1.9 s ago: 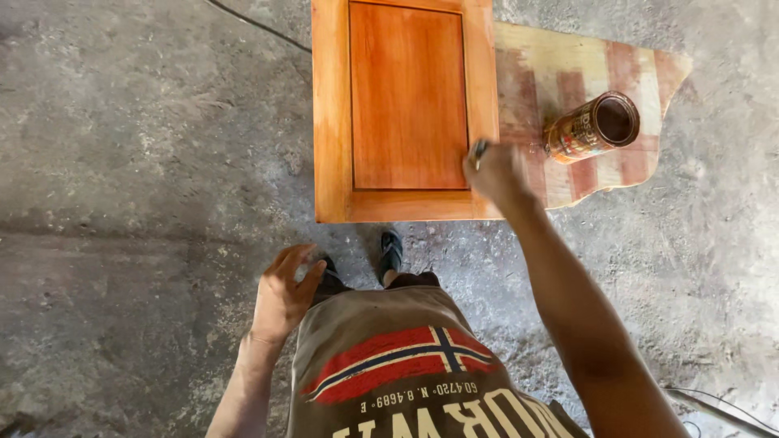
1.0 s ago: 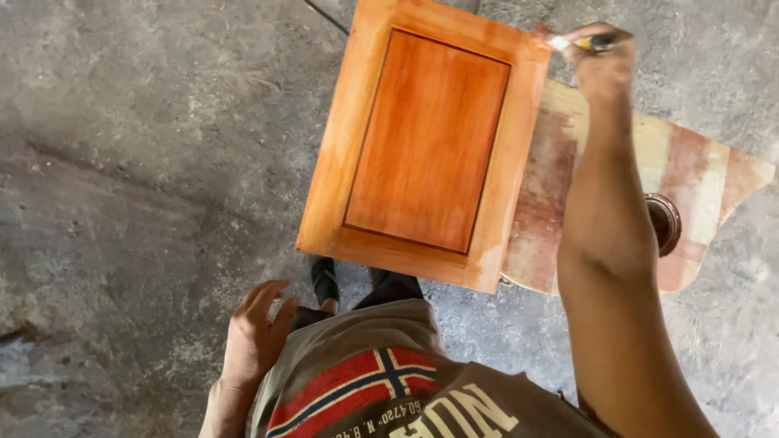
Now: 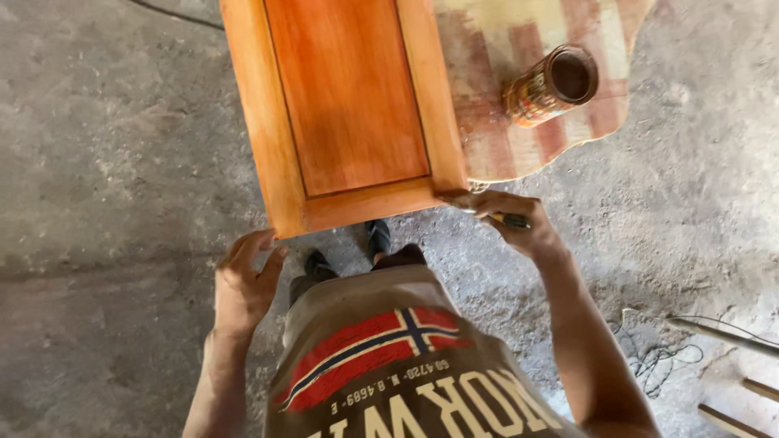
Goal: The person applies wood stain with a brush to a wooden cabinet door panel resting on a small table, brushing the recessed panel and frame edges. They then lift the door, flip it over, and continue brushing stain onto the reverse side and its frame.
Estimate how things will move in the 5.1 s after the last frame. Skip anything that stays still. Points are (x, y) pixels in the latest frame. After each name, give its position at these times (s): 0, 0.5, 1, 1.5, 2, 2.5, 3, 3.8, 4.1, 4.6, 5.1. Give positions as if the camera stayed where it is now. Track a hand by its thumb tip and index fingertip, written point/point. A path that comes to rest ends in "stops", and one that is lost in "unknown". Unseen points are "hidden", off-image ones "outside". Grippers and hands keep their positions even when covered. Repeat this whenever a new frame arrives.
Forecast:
paintbrush with yellow and black handle: (484, 212) (464, 59) outside outside outside (278, 58) (293, 100) (311, 228) (318, 251) (511, 208) (466, 126)
left hand: (280, 250)/(270, 231) (299, 248)/(284, 231) (288, 273)/(267, 261) (281, 285)/(257, 275) (289, 307)/(268, 285) (270, 238)/(262, 247) (279, 243)/(273, 245) (270, 280)/(260, 287) (276, 280)/(264, 289) (281, 280)/(271, 285) (327, 273)/(316, 277)
right hand: (476, 219)/(474, 211) (461, 66)/(462, 56) outside outside outside (270, 74)/(273, 72) (285, 116)/(283, 113) (307, 240)/(304, 231) (334, 270)/(323, 264) (506, 206)/(512, 201) (459, 127)/(466, 121)

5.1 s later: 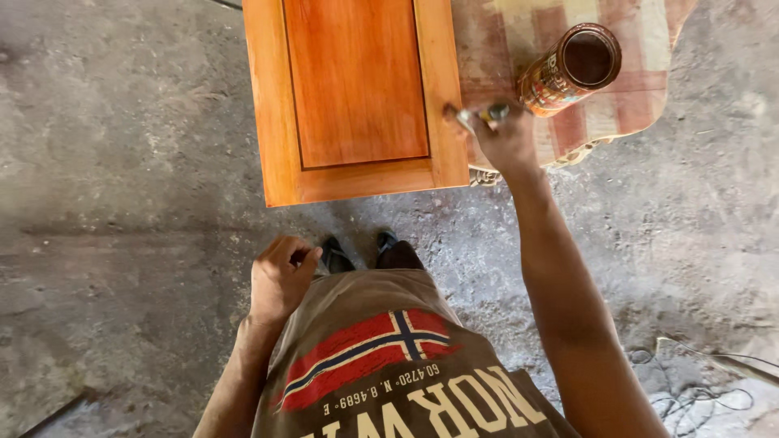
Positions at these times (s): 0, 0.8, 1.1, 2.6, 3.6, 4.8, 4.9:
paintbrush with yellow and black handle: (477, 117) (475, 231) (406, 235) (365, 182) (306, 148) outside (433, 7)
left hand: (316, 252)/(304, 255) (339, 238)/(326, 238) (290, 243)/(276, 239) (164, 251)/(151, 255) (82, 126)/(73, 126) outside outside
right hand: (470, 117)/(477, 111) (484, 235)/(479, 228) (413, 239)/(415, 233) (364, 170)/(363, 173) (306, 152)/(302, 145) outside (427, 8)/(431, 19)

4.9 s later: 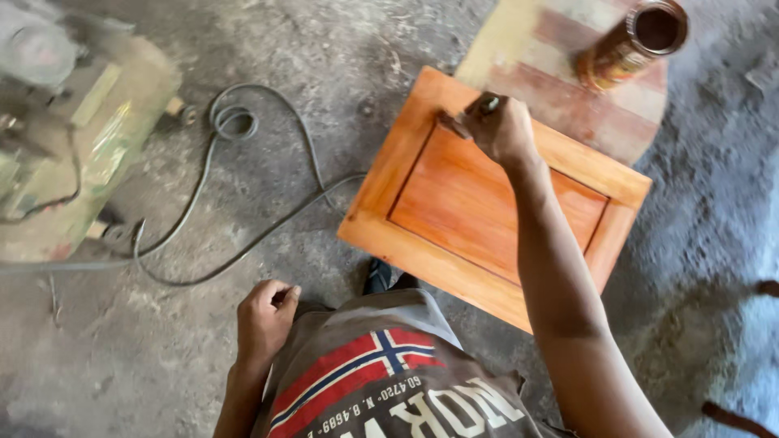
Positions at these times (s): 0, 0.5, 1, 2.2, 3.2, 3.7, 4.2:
paintbrush with yellow and black handle: (470, 114) (619, 215) (608, 232) (515, 306) (590, 355) (667, 187) (413, 64)
left hand: (296, 288)/(289, 290) (330, 223)/(323, 219) (348, 193)/(350, 184) (360, 189)/(363, 188) (369, 206)/(372, 203) (370, 206)/(373, 201) (347, 176)/(351, 188)
right hand: (466, 120)/(476, 123) (614, 201)/(611, 205) (591, 211)/(583, 217) (505, 289)/(499, 282) (601, 341)/(596, 344) (657, 148)/(652, 165) (410, 81)/(417, 80)

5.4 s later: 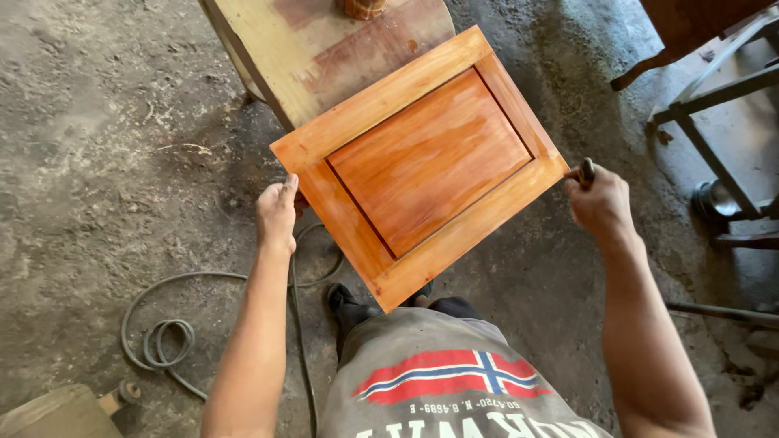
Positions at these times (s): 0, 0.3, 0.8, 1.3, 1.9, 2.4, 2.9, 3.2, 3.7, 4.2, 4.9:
wooden cabinet door: (428, 164) (429, 164) (418, 127) (420, 72) (419, 166) (412, 162) stops
paintbrush with yellow and black handle: (587, 174) (554, 101) (551, 78) (538, 96) (525, 115) (556, 97) outside outside outside (446, 87) (387, 119)
left hand: (295, 167)/(300, 184) (307, 182)/(309, 196) (258, 171)/(258, 176) (255, 163)/(228, 148) (323, 301)/(331, 295) (360, 278)/(310, 276) (392, 273)/(336, 272) (391, 277)/(336, 279) (392, 282)/(332, 278) (379, 301)/(358, 294) (318, 355)/(314, 358)
right hand: (568, 178)/(567, 173) (532, 106)/(544, 112) (519, 68)/(526, 71) (516, 14)/(514, 3) (509, 113)/(502, 101) (530, 113)/(524, 106) outside outside outside (443, 75)/(444, 75) (376, 104)/(382, 108)

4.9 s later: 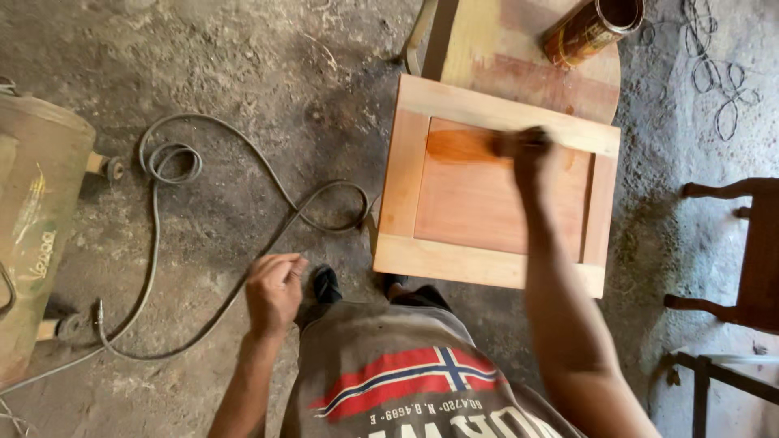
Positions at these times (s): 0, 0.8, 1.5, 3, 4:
paintbrush with yellow and black handle: (517, 144) (432, 153) (408, 260) (554, 300) (551, 309)
left hand: (303, 259)/(298, 260) (324, 274)/(317, 256) (315, 278)/(312, 275) (311, 274)/(309, 266) (351, 263)/(353, 251)
right hand: (520, 125)/(522, 132) (431, 162)/(434, 167) (418, 246)/(412, 242) (541, 280)/(544, 291) (542, 299)/(543, 304)

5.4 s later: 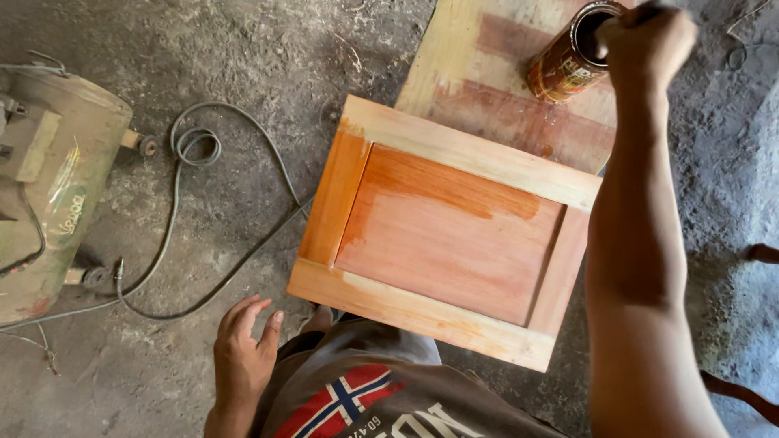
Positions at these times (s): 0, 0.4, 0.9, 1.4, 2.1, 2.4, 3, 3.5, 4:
paintbrush with yellow and black handle: (627, 24) (676, 111) (426, 163) (506, 178) (386, 116) (367, 137) (380, 210) (348, 261) (430, 323)
left hand: (278, 314)/(264, 301) (300, 302)/(288, 285) (342, 287)/(331, 261) (334, 294)/(323, 269) (288, 312)/(274, 290) (287, 310)/(272, 289) (307, 297)/(292, 274) (316, 297)/(303, 272) (297, 288)/(295, 266)
right hand: (627, 27)/(627, 21) (695, 104)/(697, 113) (435, 164)/(434, 158) (499, 164)/(497, 172) (376, 114)/(395, 125) (361, 131)/(362, 127) (367, 216)/(363, 211) (352, 271)/(350, 259) (428, 323)/(433, 319)

